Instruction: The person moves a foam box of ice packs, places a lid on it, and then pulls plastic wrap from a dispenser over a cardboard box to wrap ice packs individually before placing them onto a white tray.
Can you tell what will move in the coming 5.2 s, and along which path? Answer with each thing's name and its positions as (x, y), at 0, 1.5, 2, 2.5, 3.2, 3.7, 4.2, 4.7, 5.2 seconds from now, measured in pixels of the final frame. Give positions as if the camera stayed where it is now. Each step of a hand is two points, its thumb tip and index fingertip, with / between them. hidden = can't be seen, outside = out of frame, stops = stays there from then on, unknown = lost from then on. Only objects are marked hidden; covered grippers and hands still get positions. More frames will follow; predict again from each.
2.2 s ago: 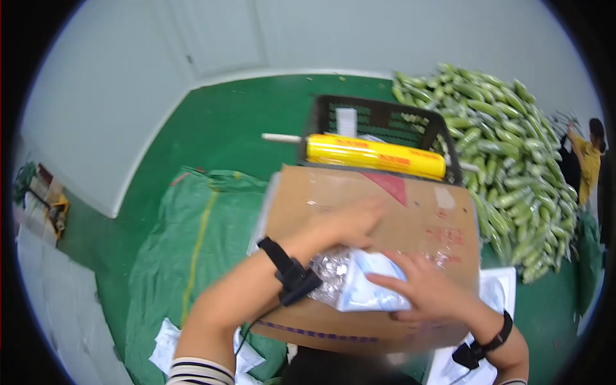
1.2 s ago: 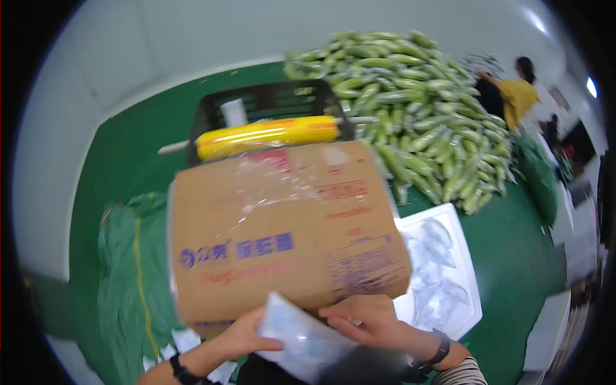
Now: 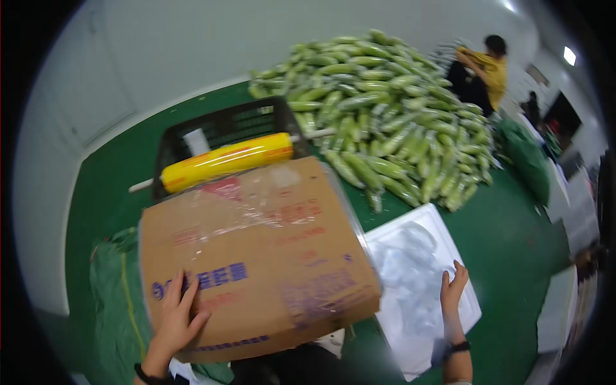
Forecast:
white and blue ice pack: hidden (178, 338) (119, 320) (216, 230) (228, 265) (228, 256) (239, 280) (236, 353) (259, 361)
left hand: (201, 313)/(192, 281) (189, 356)/(182, 334) (136, 335)/(110, 312) (229, 278)/(221, 221) (170, 270)/(153, 269) (217, 247)/(227, 236) (203, 269)/(211, 248) (213, 245)/(214, 209) (250, 383)/(239, 323)
right hand: (442, 279)/(452, 266) (333, 314)/(335, 315) (322, 332)/(323, 317) (330, 332)/(326, 324) (300, 245)/(313, 222) (252, 274)/(228, 244) (231, 278)/(227, 245) (268, 359)/(212, 338) (267, 374)/(250, 339)

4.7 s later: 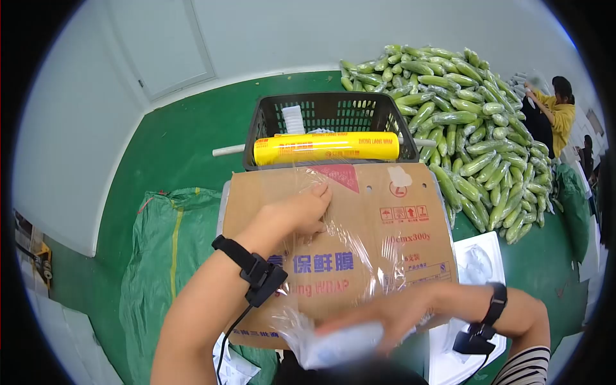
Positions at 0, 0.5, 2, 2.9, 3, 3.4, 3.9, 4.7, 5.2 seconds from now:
white and blue ice pack: (339, 345) (351, 353) hidden hidden hidden hidden hidden hidden hidden
white and blue ice pack: (213, 340) (213, 340) (213, 340) (213, 340) (215, 342) (209, 317) (266, 284) (345, 233) (345, 233)
left hand: (320, 227)/(327, 190) (340, 376)/(340, 313) (293, 266)/(287, 231) (219, 349)/(223, 333) (212, 357)/(220, 334) (222, 322)/(193, 309) (275, 309)/(264, 245) (258, 337)/(257, 324) (269, 205)/(248, 207)
right hand: (382, 351)/(320, 327) (372, 367)/(348, 331) (445, 268)/(448, 247) (429, 309)/(432, 311) (428, 310)/(431, 313) (428, 312)/(430, 312) (416, 329)/(419, 317) (416, 320)/(418, 315) (422, 214)/(431, 202)

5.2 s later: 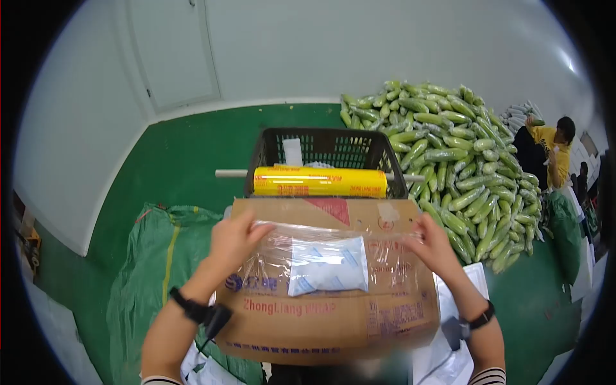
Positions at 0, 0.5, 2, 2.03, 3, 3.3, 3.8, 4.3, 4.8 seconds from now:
white and blue ice pack: (328, 265) (323, 263) (357, 362) (354, 364) (472, 360) (458, 348) hidden hidden hidden
left hand: (268, 232)/(249, 232) (325, 257)/(332, 243) (347, 379)/(342, 332) (342, 381)/(340, 340) (282, 321)/(282, 298) (267, 345)/(266, 326) (273, 230)/(270, 221) (241, 265)/(238, 266) (231, 249)/(230, 253)
right hand: (405, 247)/(413, 236) (345, 287)/(337, 266) (362, 367)/(347, 344) (363, 364)/(349, 346) (488, 362)/(485, 361) (466, 370)/(472, 370) (393, 243)/(392, 229) (390, 291)/(388, 270) (391, 237)/(390, 239)

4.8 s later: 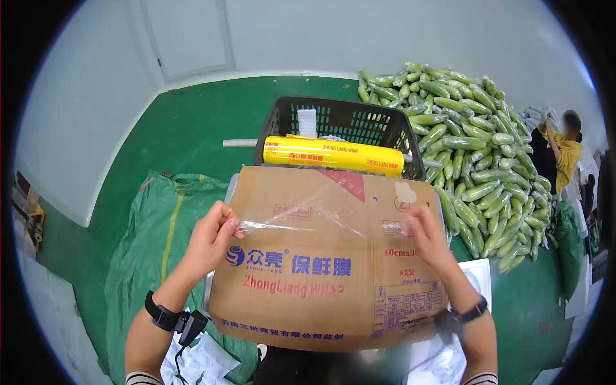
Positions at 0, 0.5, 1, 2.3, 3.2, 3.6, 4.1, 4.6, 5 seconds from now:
white and blue ice pack: (218, 360) (206, 358) (209, 347) (355, 268) (353, 287) (338, 259) (344, 357) (380, 342) (366, 359)
left hand: (234, 221)/(233, 225) (216, 363)/(202, 344) (212, 337)/(193, 338) (265, 323)/(240, 319) (322, 256)/(340, 245) (328, 230)/(334, 196) (326, 250)/(337, 209) (362, 356)/(371, 295) (351, 359)/(352, 315)
right hand: (410, 221)/(408, 222) (412, 328)/(411, 332) (407, 335)/(407, 335) (452, 348)/(451, 331) (363, 289)/(348, 268) (357, 288)/(330, 242) (376, 367)/(324, 342) (384, 343)/(374, 311) (457, 363)/(437, 324)

